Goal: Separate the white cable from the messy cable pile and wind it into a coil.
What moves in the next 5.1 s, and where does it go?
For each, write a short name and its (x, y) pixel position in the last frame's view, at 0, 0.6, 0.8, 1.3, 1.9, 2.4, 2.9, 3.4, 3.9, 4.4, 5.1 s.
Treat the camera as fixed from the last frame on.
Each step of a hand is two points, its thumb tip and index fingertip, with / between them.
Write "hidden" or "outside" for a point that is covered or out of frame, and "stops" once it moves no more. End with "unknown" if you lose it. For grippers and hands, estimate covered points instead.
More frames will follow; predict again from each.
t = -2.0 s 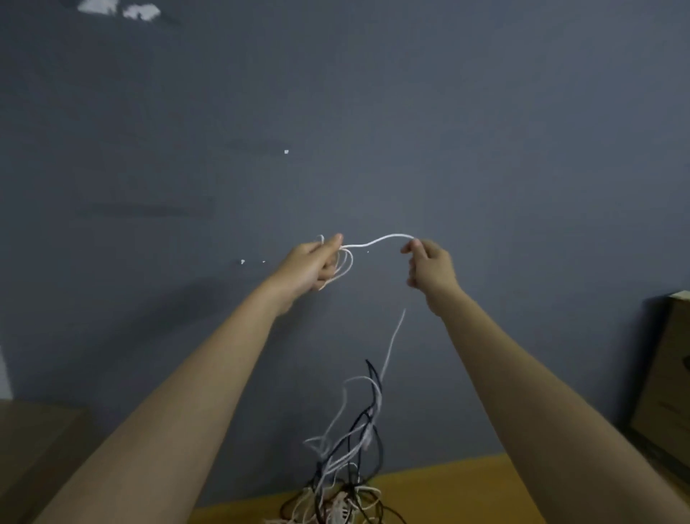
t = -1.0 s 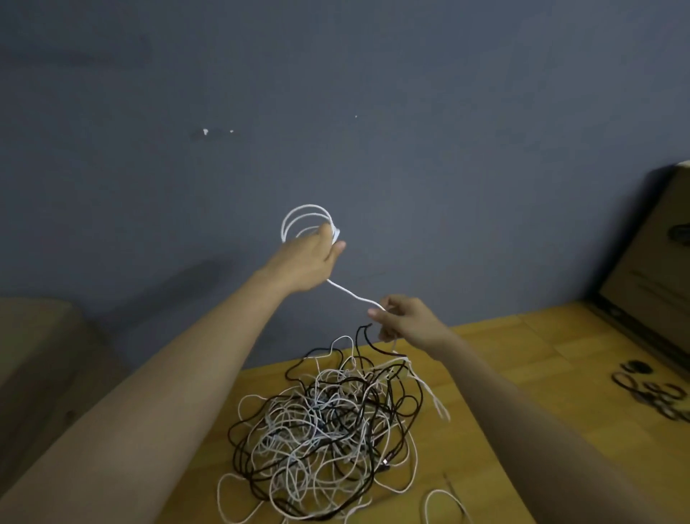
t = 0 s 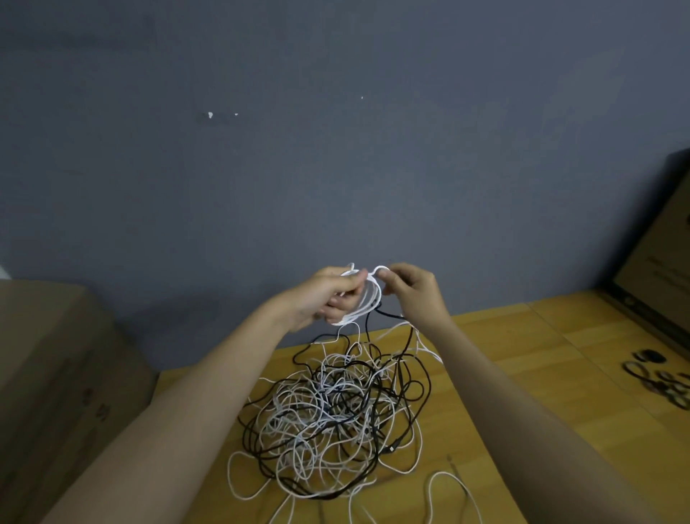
white cable: (362, 294) (337, 164) (335, 191) (291, 212) (312, 211) (322, 231) (315, 279) (307, 243) (338, 191) (307, 232) (241, 225)
black cable: (388, 340) (365, 230) (364, 238) (359, 262) (343, 255) (358, 267) (361, 284) (364, 275) stops
left hand: (366, 272)/(354, 291) (354, 154)/(355, 181) (364, 207)/(339, 202) (311, 235)/(293, 226) (344, 227)/(321, 230) (352, 246)/(332, 240) (330, 297)/(318, 293) (335, 243)/(306, 255) (316, 139)/(314, 183) (331, 243)/(317, 249) (254, 223)/(243, 233)
right hand: (377, 268)/(375, 277) (371, 190)/(370, 202) (376, 195)/(373, 205) (405, 208)/(402, 219) (373, 161)/(369, 173) (378, 174)/(370, 187) (411, 229)/(401, 238) (388, 252)/(397, 265) (382, 179)/(372, 188) (332, 305)/(330, 318) (440, 383)/(435, 384)

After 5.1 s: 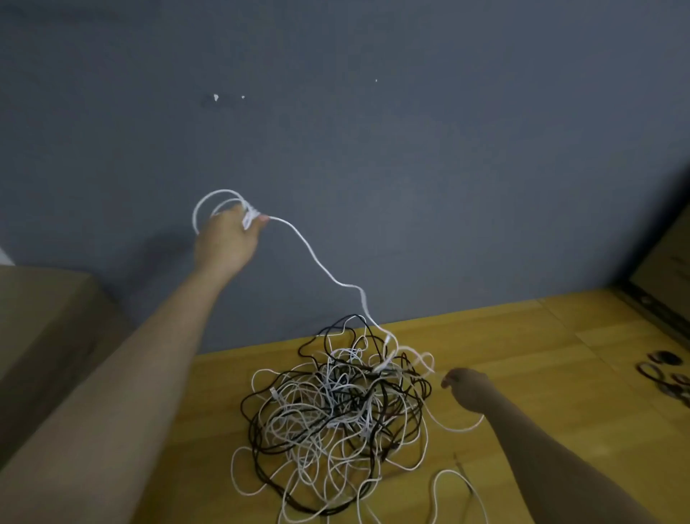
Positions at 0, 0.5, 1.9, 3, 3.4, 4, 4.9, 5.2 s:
white cable: (247, 215) (338, 226) (345, 212) (327, 293) (337, 287) (317, 216) (308, 212) (315, 272)
left hand: (261, 213)/(249, 223) (355, 239)/(345, 240) (362, 211)/(351, 229) (358, 310)/(341, 303) (350, 273)/(348, 293) (332, 213)/(337, 231) (316, 200)/(314, 213) (339, 291)/(324, 287)
right hand: (449, 381)/(444, 383) (353, 275)/(359, 242) (378, 263)/(369, 259) (358, 324)/(352, 324) (398, 308)/(392, 286) (395, 307)/(385, 269) (334, 314)/(328, 316) (347, 335)/(337, 329)

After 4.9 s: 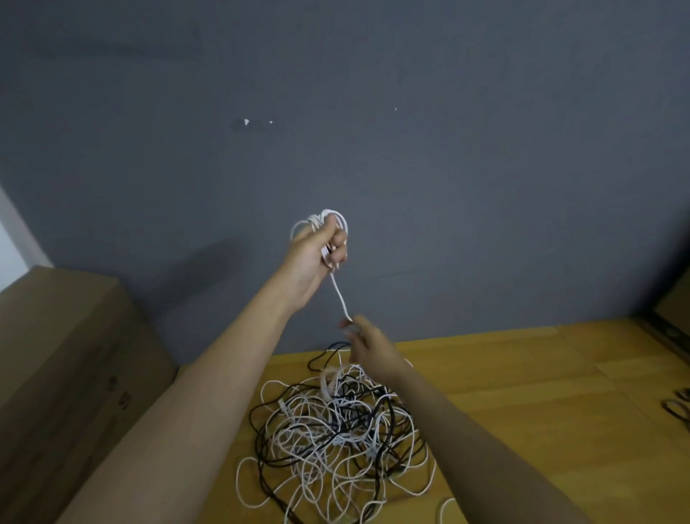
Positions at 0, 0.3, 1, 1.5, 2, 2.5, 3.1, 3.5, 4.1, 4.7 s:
white cable: (326, 229) (330, 287) (310, 332) (300, 243) outside (362, 185) (349, 316) (368, 329) (354, 116) (350, 163)
black cable: (377, 400) (377, 400) (377, 400) (377, 400) (377, 400) (377, 400) (377, 400) (377, 400) (412, 237) (395, 225)
left hand: (334, 217)/(332, 230) (352, 306)/(337, 301) (330, 333)/(316, 344) (315, 244)/(304, 258) outside (369, 173)/(353, 201) (375, 325)/(364, 332) (388, 334)/(374, 348) (378, 101)/(364, 133) (385, 165)/(362, 180)
right hand: (346, 328)/(340, 330) (358, 350)/(348, 343) (383, 357)/(382, 359) (390, 280)/(380, 270) outside (392, 167)/(382, 176) (349, 381)/(346, 385) (402, 348)/(400, 354) (437, 165)/(435, 187) (405, 147)/(402, 171)

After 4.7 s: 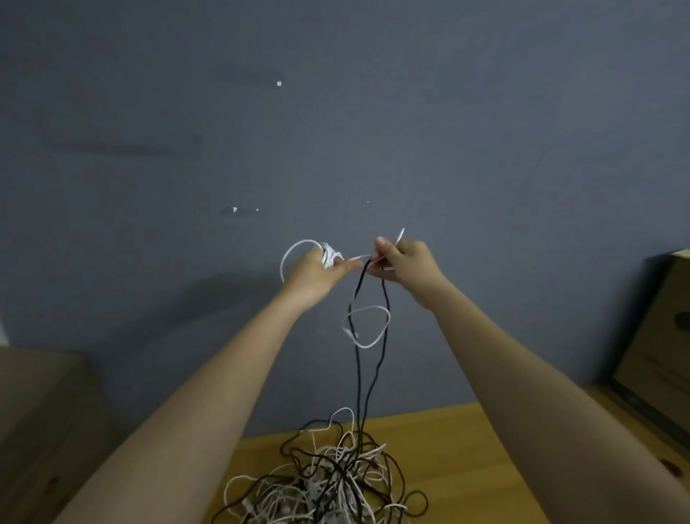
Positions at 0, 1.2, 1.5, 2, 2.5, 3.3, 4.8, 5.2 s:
white cable: (329, 255) (311, 311) (307, 313) (306, 321) (312, 331) (337, 334) (313, 332) (322, 340)
black cable: (369, 324) (366, 344) (365, 350) (369, 355) (380, 358) (401, 349) (382, 347) (390, 353)
left hand: (360, 258)/(339, 269) (323, 313)/(310, 326) (319, 312)/(307, 325) (320, 318)/(310, 335) (329, 330)/(321, 347) (354, 336)/(348, 350) (328, 332)/(321, 347) (340, 341)/(326, 358)
right hand: (376, 243)/(374, 264) (390, 405)/(378, 394) (385, 406)/(384, 382) (371, 429)/(368, 423) (354, 407)/(350, 399) (354, 403)/(358, 366) (352, 409)/(347, 401) (358, 421)/(355, 401)

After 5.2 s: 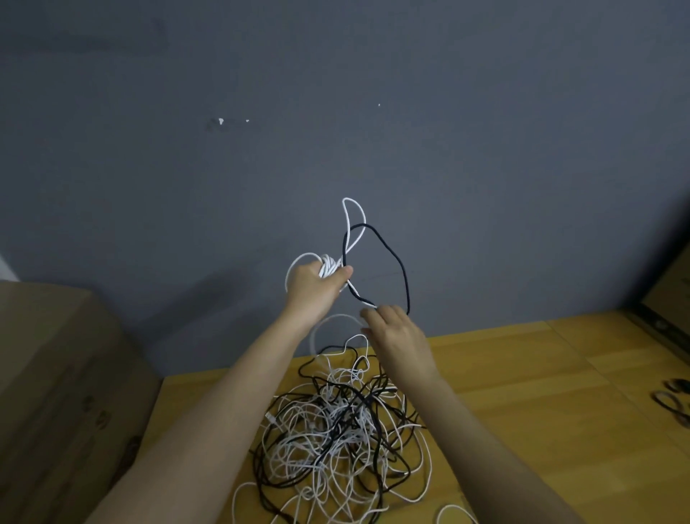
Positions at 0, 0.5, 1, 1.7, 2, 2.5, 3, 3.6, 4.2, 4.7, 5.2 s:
white cable: (329, 266) (335, 273) (331, 270) (344, 284) (329, 276) (325, 227) (322, 89) (343, 84) (395, 180) (340, 254) (343, 283)
black cable: (403, 276) (407, 265) (405, 273) (419, 289) (417, 283) (405, 276) (405, 276) (405, 276) (410, 294) (381, 371) (390, 331)
left hand: (349, 266)/(333, 285) (355, 271)/(352, 286) (353, 266)/(344, 283) (363, 281)/(357, 295) (345, 275)/(331, 292) (341, 221)/(333, 247) (336, 78)/(349, 108) (363, 77)/(363, 109) (393, 116)/(381, 164) (371, 270)/(357, 271) (365, 299)/(345, 312)
right hand: (370, 346)/(366, 327) (356, 310)/(373, 287) (359, 330)/(359, 325) (368, 316)/(361, 322) (376, 321)/(375, 327) (432, 199)/(444, 223) (515, 27)/(513, 52) (424, 202)/(421, 200) (397, 187)/(386, 211) (362, 309)/(351, 305) (391, 302)/(385, 307)

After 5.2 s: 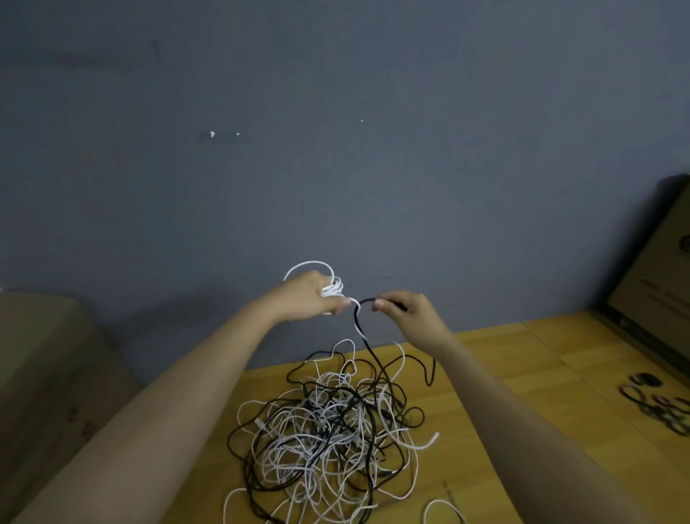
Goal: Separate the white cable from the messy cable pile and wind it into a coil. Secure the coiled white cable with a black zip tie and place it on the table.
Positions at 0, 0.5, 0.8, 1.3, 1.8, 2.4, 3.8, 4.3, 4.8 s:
white cable: (331, 285) (298, 248) (327, 231) (354, 215) (310, 239) (294, 270) (339, 287) (293, 243) (353, 324)
black cable: (375, 330) (396, 331) (414, 323) (359, 283) (344, 341) (385, 331) (358, 385) stops
left hand: (352, 300)/(332, 313) (311, 247)/(309, 264) (342, 231)/(339, 248) (361, 183)/(345, 211) (335, 255)/(327, 254) (314, 292)/(299, 290) (358, 276)/(338, 292) (310, 238)/(311, 249) (355, 284)/(362, 336)
right hand: (375, 302)/(370, 307) (418, 337)/(415, 330) (355, 291)/(350, 290) (367, 206)/(361, 219) (327, 304)/(322, 302) (404, 338)/(398, 345) (374, 238)/(358, 242) (320, 337)/(331, 339) (362, 327)/(367, 330)

